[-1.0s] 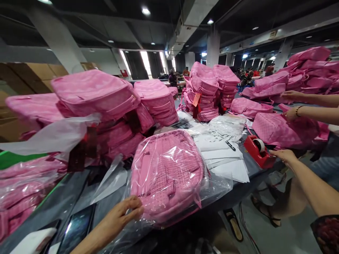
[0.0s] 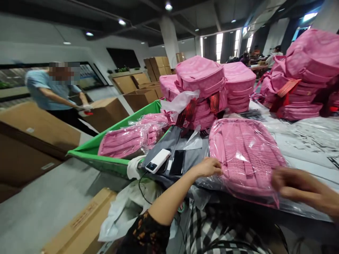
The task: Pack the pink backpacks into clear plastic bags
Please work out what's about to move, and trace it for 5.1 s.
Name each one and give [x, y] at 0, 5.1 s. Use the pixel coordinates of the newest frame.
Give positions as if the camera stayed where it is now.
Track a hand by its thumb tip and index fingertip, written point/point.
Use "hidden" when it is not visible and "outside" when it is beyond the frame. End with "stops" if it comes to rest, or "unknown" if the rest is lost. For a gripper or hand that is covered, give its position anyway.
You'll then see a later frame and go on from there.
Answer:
left hand: [222, 172]/[220, 177] [197, 139]/[197, 134]

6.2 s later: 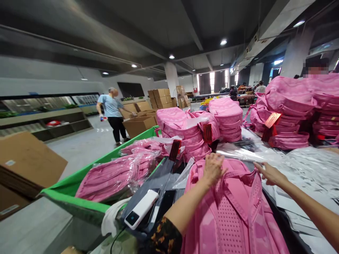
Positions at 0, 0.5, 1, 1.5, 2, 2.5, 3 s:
pink camouflage backpack: [229, 212] [228, 214] [225, 217] [226, 204] [235, 232] [228, 209] [229, 203]
left hand: [227, 169]/[223, 159] [255, 213]/[255, 217] unknown
right hand: [251, 160]/[259, 169] [255, 156]/[258, 167] [229, 161]/[236, 163] [234, 168]/[230, 161] [242, 186]/[237, 184] [227, 166]/[229, 165] [238, 162]/[236, 161]

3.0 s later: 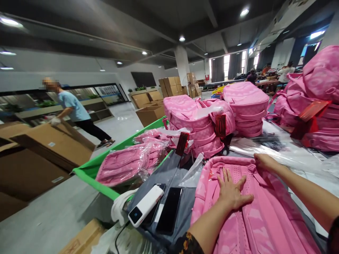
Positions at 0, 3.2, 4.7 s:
pink camouflage backpack: [244, 210] [249, 240] [254, 189]
left hand: [256, 195]/[246, 173] [230, 211]/[224, 192] [267, 206]/[256, 182]

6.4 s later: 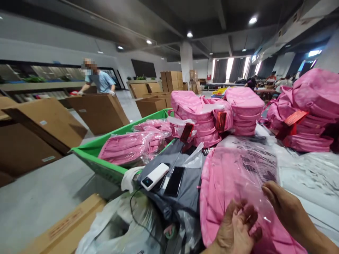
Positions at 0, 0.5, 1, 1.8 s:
clear plastic bag with black print: [251, 169] [248, 179] [239, 179] [242, 186]
left hand: [230, 202]/[245, 203] [223, 212]/[220, 213] [205, 209]/[200, 225] [209, 208]/[215, 199]
right hand: [264, 189]/[266, 199] [260, 212]/[257, 205] [241, 199]/[238, 201] [281, 201]/[276, 198]

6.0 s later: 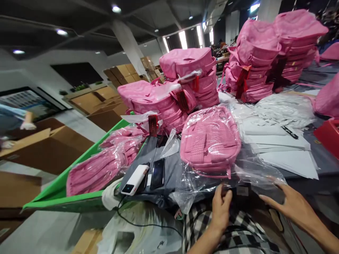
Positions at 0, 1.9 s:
left hand: [230, 190]/[229, 188] [263, 216]/[271, 219]

